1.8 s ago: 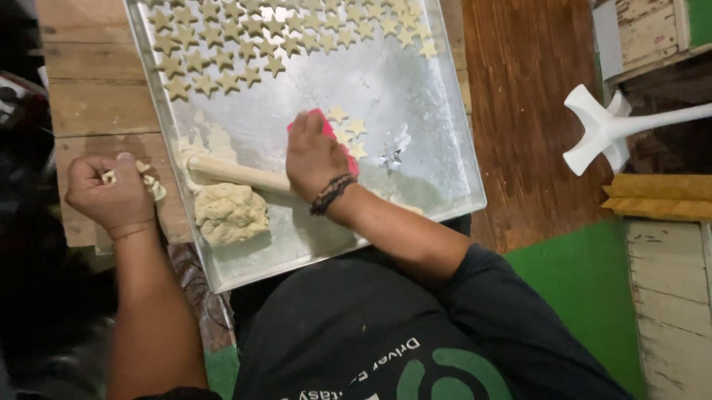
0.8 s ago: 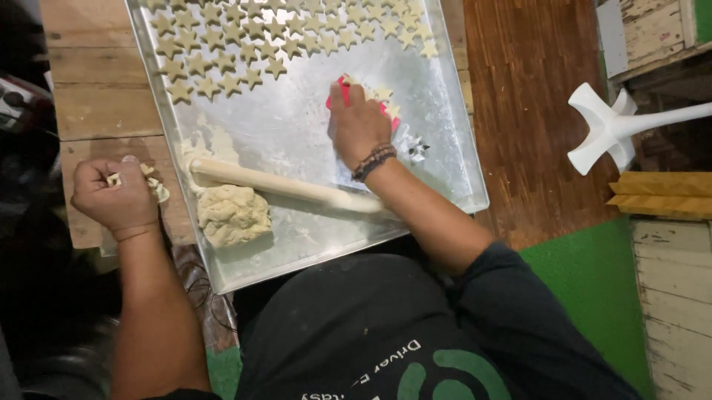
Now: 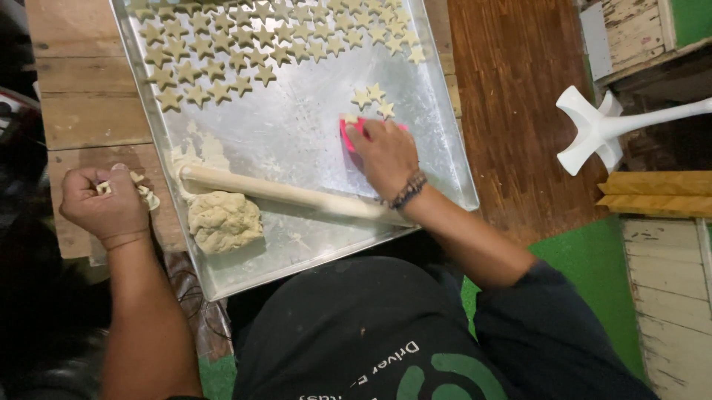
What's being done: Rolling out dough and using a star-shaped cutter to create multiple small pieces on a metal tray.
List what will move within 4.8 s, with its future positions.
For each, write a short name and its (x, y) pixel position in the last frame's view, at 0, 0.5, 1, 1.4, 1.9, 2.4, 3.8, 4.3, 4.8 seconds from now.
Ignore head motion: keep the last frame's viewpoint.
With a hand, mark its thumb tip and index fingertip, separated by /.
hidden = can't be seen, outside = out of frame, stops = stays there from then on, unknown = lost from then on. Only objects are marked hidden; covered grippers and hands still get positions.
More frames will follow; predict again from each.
pink plastic dough scraper: (374, 136) (382, 106) (388, 105) (382, 102) (415, 103) (398, 103) (374, 88) (374, 97) (395, 134)
handful of dough scraps: (126, 187) (127, 189) (127, 189) (126, 189) (125, 190) (126, 189) (126, 189) (125, 187) (134, 200)
dough star: (352, 118) (359, 87) (372, 83) (371, 77) (399, 80) (382, 79) (365, 67) (368, 70) hidden
dough star: (375, 92) (388, 61) (390, 60) (390, 60) (390, 60) (390, 60) hidden hidden hidden
dough star: (385, 109) (389, 79) (387, 76) (387, 76) (405, 71) stops
dough star: (360, 98) (368, 67) (370, 54) (370, 54) (370, 54) (370, 54) hidden hidden hidden
left hand: (108, 168)/(107, 181) (112, 167)/(110, 181) (113, 168)/(112, 182) (115, 168)/(111, 181) (113, 167)/(111, 181) (112, 168)/(111, 183) (119, 168)/(113, 181) (119, 167)/(114, 177) (124, 177)/(120, 188)
right hand: (347, 150)/(351, 133) (365, 120)/(363, 98) (373, 118)/(371, 93) (364, 128)/(365, 90) (396, 114)/(395, 89) (405, 114)/(387, 90) (372, 102)/(359, 79) (364, 99)/(364, 95) (356, 171)/(344, 144)

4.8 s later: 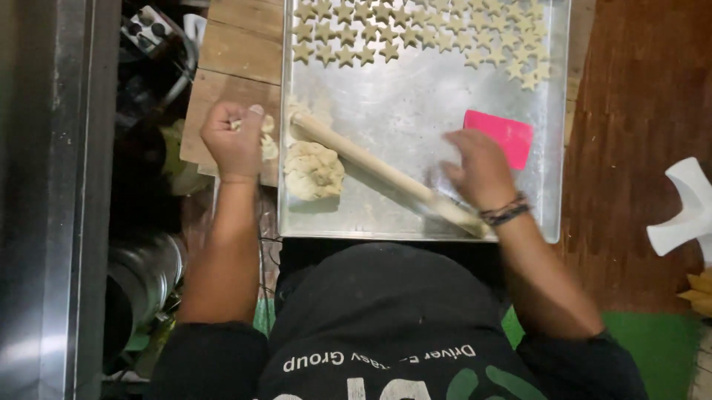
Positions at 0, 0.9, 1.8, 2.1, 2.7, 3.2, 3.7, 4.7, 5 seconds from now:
handful of dough scraps: (254, 129) (298, 152) (307, 148) (309, 146) (308, 146) (377, 172) (403, 173) (446, 183) (460, 192)
left hand: (254, 107)/(247, 115) (296, 131)/(295, 139) (315, 131)/(308, 139) (318, 129)/(313, 138) (321, 129)/(315, 138) (375, 134)/(375, 156) (420, 137)/(410, 165) (458, 181)/(458, 120) (489, 208)/(485, 165)
right hand: (448, 166)/(445, 137) (321, 183)/(323, 178) (333, 191)/(333, 188) (340, 196)/(338, 194) (381, 193)/(379, 186) (378, 180)/(380, 154) (405, 162)/(402, 161) (472, 135)/(440, 178) (499, 121)/(467, 160)

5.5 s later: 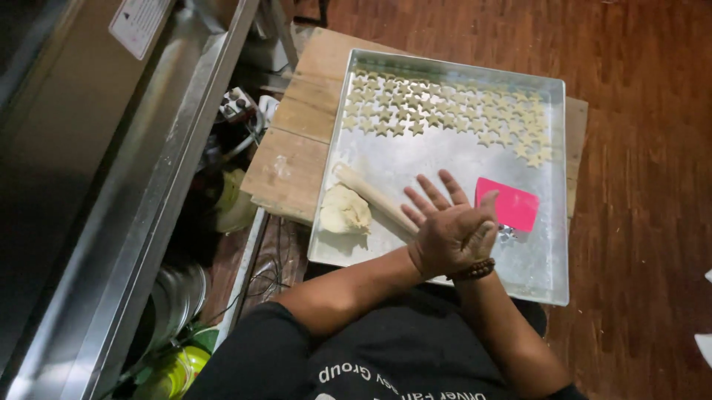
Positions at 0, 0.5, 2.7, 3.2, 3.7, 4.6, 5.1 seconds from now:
handful of dough scraps: (458, 231) (446, 214) (462, 218) (452, 223) (442, 212) (452, 220) (449, 212)
left hand: (485, 211)/(451, 177) (463, 184)/(460, 152) (482, 230)/(477, 204) (444, 197)/(418, 182) (455, 182)/(454, 162) (474, 215)/(454, 225) (467, 192)/(467, 162)
right hand: (494, 185)/(441, 168) (482, 208)/(465, 197) (490, 184)/(450, 184) (486, 194)/(433, 170) (455, 195)/(432, 206) (477, 185)/(430, 176) (474, 192)/(439, 179)

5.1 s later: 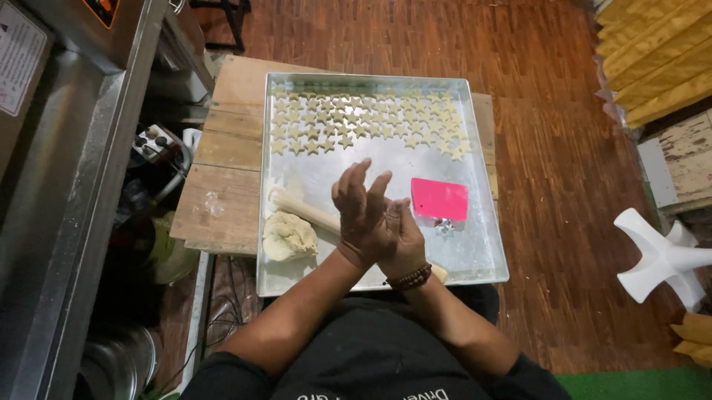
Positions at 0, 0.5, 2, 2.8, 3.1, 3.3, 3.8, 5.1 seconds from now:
left hand: (399, 203)/(392, 175) (396, 212)/(396, 190) (387, 202)/(386, 179) (417, 214)/(388, 220) (407, 192)/(382, 165) (391, 196)/(381, 166) (412, 225)/(409, 204) (380, 200)/(379, 177)
right hand: (406, 200)/(373, 194) (398, 209)/(392, 205) (399, 198)/(375, 227) (419, 191)/(367, 183) (405, 194)/(375, 189) (404, 205)/(383, 207) (411, 192)/(395, 189) (393, 210)/(379, 220)

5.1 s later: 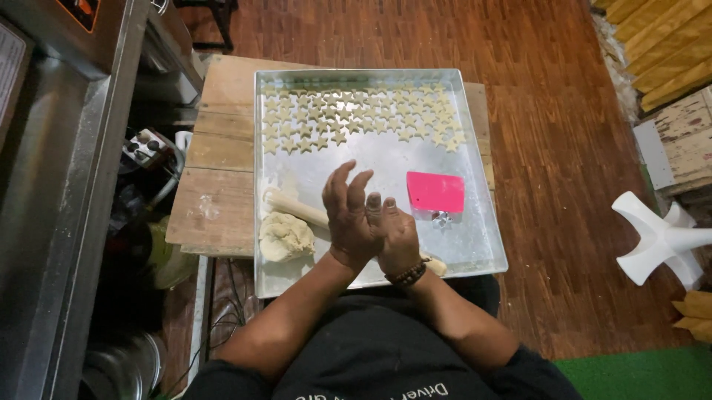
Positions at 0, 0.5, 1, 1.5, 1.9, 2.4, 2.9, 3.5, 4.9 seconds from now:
handful of dough scraps: (379, 223) (390, 221) (392, 227) (381, 218) (386, 233) (386, 226) (411, 233) (423, 228) (410, 218)
left hand: (373, 196)/(371, 173) (399, 214)/(386, 210) (416, 218)/(400, 229) (380, 198)/(384, 182) (421, 255)/(423, 190) (409, 228)/(414, 168) (441, 265)/(445, 191) (439, 253)/(436, 183) (432, 247)/(425, 178)
right hand: (388, 205)/(374, 216) (419, 187)/(373, 171) (410, 184)/(368, 171) (367, 202)/(358, 186) (392, 201)/(379, 181) (382, 219)/(374, 219) (445, 183)/(406, 149) (417, 201)/(399, 179) (416, 178)/(379, 154)

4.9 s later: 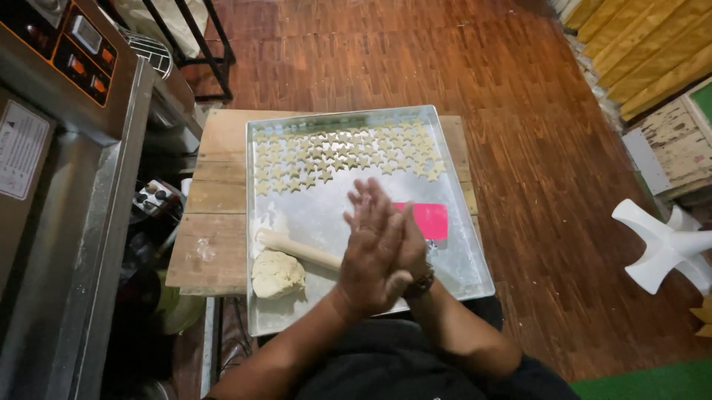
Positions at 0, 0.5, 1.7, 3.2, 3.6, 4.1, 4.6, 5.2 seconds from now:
handful of dough scraps: (389, 247) (366, 245) (374, 255) (365, 250) (389, 235) (361, 253) (364, 236) (367, 258)
left hand: (408, 273)/(396, 211) (389, 252)/(379, 191) (386, 246)/(367, 199) (367, 226)/(352, 197) (398, 259)/(394, 232) (372, 235)/(362, 259) (339, 226)/(362, 199) (381, 250)/(380, 234)
right hand: (393, 209)/(359, 190) (400, 202)/(351, 192) (375, 236)/(370, 251) (371, 231)/(354, 244) (401, 215)/(374, 225) (377, 225)/(354, 230) (359, 241)/(356, 219) (373, 237)/(354, 234)

